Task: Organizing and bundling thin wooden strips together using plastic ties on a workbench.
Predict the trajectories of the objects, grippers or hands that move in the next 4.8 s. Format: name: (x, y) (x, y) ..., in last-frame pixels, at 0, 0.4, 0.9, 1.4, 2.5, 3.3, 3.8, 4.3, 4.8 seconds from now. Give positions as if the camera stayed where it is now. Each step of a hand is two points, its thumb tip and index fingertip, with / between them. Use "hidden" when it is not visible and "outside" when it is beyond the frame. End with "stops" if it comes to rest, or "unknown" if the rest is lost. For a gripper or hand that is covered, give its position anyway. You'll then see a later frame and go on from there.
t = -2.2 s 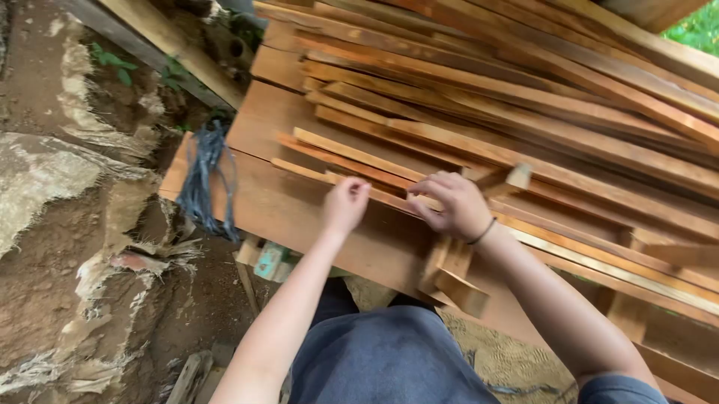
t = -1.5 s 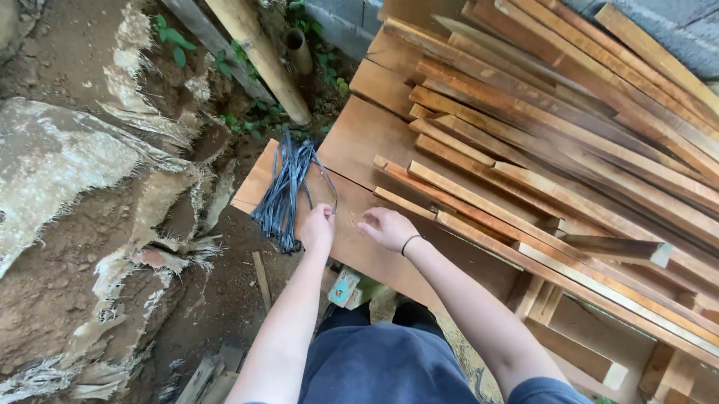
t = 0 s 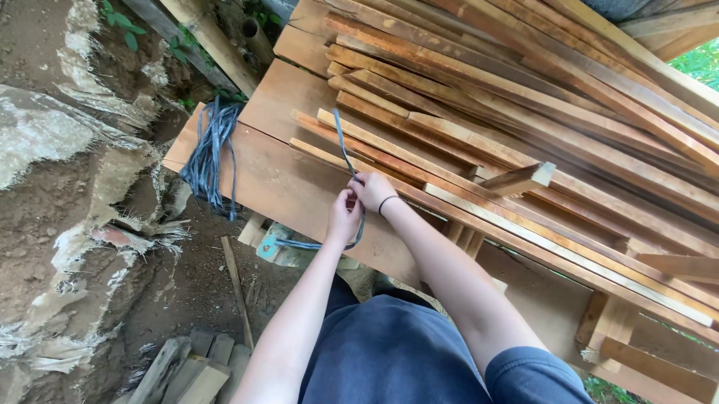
dark blue-grey plastic tie: (359, 208) (484, 201) (493, 223) (486, 229) (522, 180) (537, 172) (529, 177) (534, 181) (526, 185)
left hand: (361, 201)/(360, 198) (384, 204)/(385, 206) (411, 201)/(436, 196) (420, 225)/(423, 215) (436, 232)/(425, 223) (468, 176)/(464, 175) (460, 201)/(452, 200) (455, 200)/(451, 205) (453, 200)/(448, 201)
right hand: (351, 185)/(351, 187) (432, 150)/(430, 151) (441, 158)/(453, 173) (443, 164)/(458, 171) (469, 194)/(464, 191) (462, 195)/(457, 198) (457, 185)/(455, 197) (469, 203)/(462, 191) (466, 203)/(461, 190)

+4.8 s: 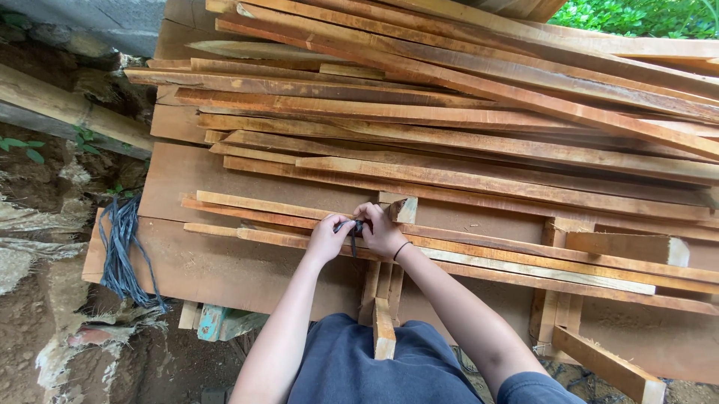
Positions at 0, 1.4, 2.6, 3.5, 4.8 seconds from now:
left hand: (353, 225)/(351, 226) (354, 234)/(353, 247) (352, 228)/(359, 235) (356, 227)/(356, 240) (359, 216)/(358, 223)
right hand: (365, 225)/(356, 214) (357, 198)/(357, 207) (357, 192)/(353, 199) (359, 191)/(357, 195) (360, 207)/(360, 216)

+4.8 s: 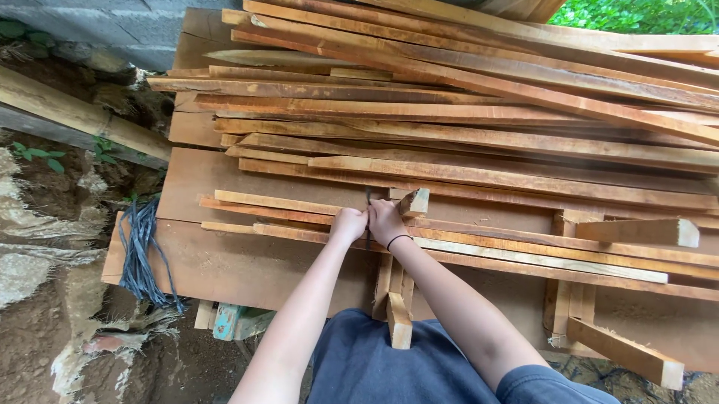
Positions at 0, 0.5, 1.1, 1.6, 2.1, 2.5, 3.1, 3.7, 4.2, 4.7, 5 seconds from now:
dark blue-grey plastic tie: (368, 222) (368, 219) (366, 212) (366, 204) (370, 206) (371, 207) (373, 205) (375, 216) (371, 214) stops
left hand: (368, 214)/(367, 222) (361, 224)/(365, 230) (362, 187)/(360, 188) (353, 207)/(364, 205) (362, 207)/(365, 203) (364, 204)/(364, 205) (366, 207)/(366, 206) (365, 209)/(366, 212) (372, 194)/(365, 202) (371, 191)/(363, 197) (369, 184)/(360, 190)
right hand: (369, 205)/(370, 214) (371, 200)/(375, 196) (366, 205)/(364, 210) (367, 202)/(363, 208) (371, 200)/(368, 204) (372, 198)/(370, 206) (374, 206)/(370, 200) (369, 217)/(378, 218) (375, 209)/(381, 211) (378, 228)/(383, 229) (372, 220)/(381, 218)

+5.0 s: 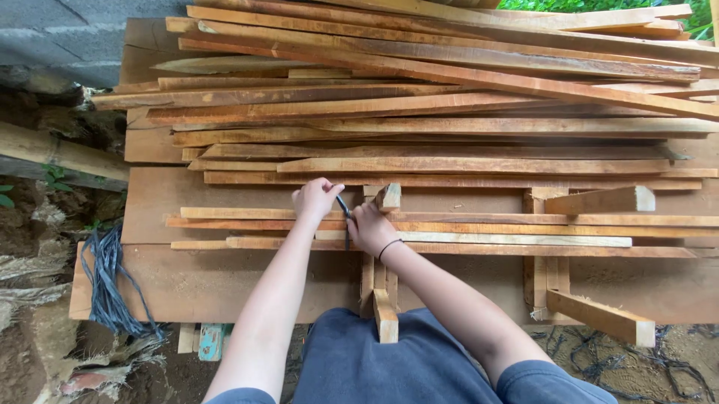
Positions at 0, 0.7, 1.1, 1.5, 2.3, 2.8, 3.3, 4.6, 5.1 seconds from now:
dark blue-grey plastic tie: hidden hidden hidden (107, 274) (198, 262) (227, 258) (372, 240) (472, 210) (501, 198)
left hand: (342, 187)/(334, 194) (194, 277)/(193, 278) (127, 297)/(115, 298) (116, 278)/(110, 281) (213, 295)/(215, 289) (205, 257)/(222, 257) (361, 219)/(373, 220) (479, 212)/(458, 213) (501, 206)/(489, 217)
right hand: (349, 222)/(358, 219) (242, 241)/(247, 231) (183, 295)/(189, 286) (179, 295)/(188, 286) (192, 271)/(209, 254) (237, 266)/(237, 268) (385, 263)/(381, 253) (467, 276)/(464, 279) (481, 271)/(479, 286)

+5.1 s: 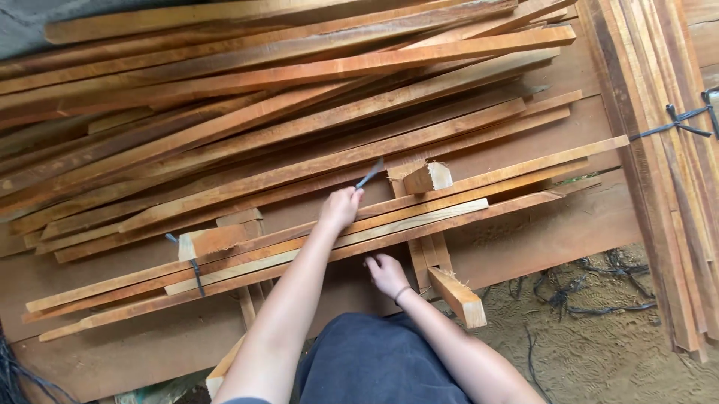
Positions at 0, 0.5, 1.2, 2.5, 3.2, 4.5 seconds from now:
dark blue-grey plastic tie: (365, 182) (342, 213) (351, 198) (358, 206) (357, 218) (344, 203)
left hand: (361, 192)/(359, 204) (352, 208)/(348, 218) (349, 197)/(350, 206) (359, 210)/(359, 204) (358, 205)/(355, 203) (355, 200)/(356, 202)
right hand: (366, 261)/(368, 276) (362, 233)/(359, 243) (352, 212)/(353, 211) (362, 220)/(359, 200) (359, 223)/(357, 220) (354, 218)/(347, 215)

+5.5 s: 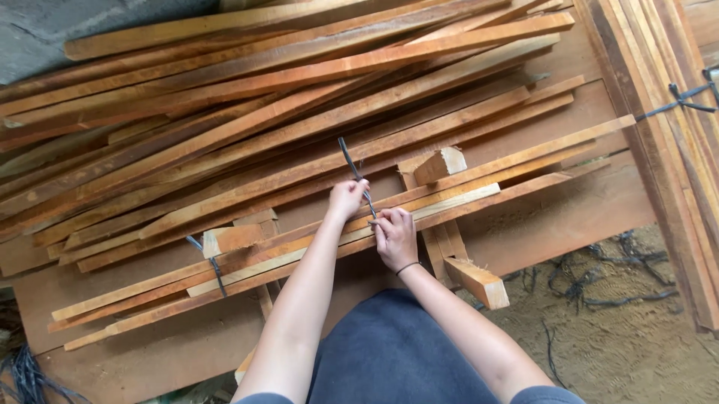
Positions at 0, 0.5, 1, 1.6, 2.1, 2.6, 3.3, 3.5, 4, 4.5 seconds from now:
left hand: (368, 183)/(368, 193) (373, 195)/(377, 203) (369, 185)/(370, 189) (360, 173)/(358, 179) (365, 195)/(368, 192) (372, 197)/(372, 189) (373, 201)/(373, 198) (372, 200)/(372, 198) (371, 197)/(370, 195) (365, 197)/(368, 195)
right hand: (374, 225)/(373, 229) (372, 217)/(372, 225) (374, 223)/(368, 226) (366, 190)/(368, 198) (370, 192)/(367, 195) (372, 191)/(368, 195) (380, 199)/(376, 195) (376, 199)/(373, 198) (375, 203)/(372, 192) (371, 200)/(364, 196)

